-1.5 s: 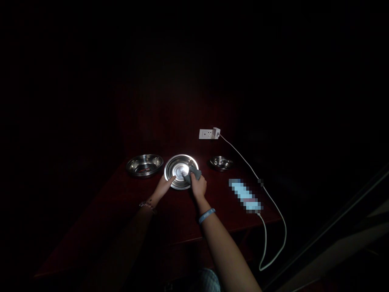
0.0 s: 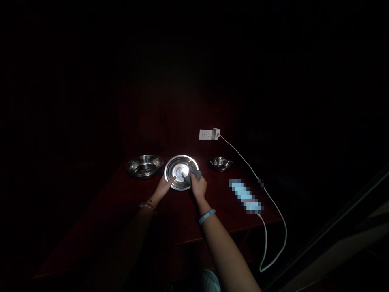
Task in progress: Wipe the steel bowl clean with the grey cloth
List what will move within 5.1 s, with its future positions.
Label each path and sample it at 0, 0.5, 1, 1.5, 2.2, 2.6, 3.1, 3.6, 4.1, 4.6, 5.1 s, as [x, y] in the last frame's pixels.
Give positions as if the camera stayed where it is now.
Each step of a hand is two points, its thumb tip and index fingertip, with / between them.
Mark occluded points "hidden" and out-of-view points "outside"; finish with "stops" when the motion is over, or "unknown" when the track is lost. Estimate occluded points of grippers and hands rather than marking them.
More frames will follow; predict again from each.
left hand: [179, 173]/[174, 167] [179, 173]/[174, 168] [177, 174]/[174, 166] [178, 173]/[174, 168] [177, 174]/[174, 169] [176, 175]/[174, 168] [177, 175]/[174, 167] [178, 175]/[173, 164] [179, 177]/[172, 165] [170, 171]/[171, 165] [177, 173]/[172, 163]

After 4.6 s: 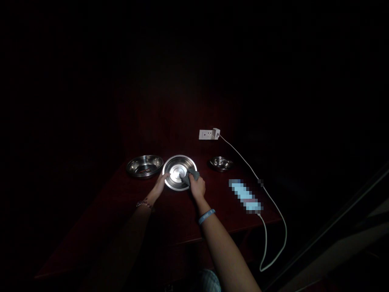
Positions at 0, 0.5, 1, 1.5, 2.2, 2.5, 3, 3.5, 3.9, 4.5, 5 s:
left hand: [170, 171]/[171, 166] [177, 173]/[172, 163] [178, 174]/[172, 164] [178, 173]/[173, 164] [171, 175]/[171, 168] [171, 172]/[171, 168] [174, 172]/[173, 166] stops

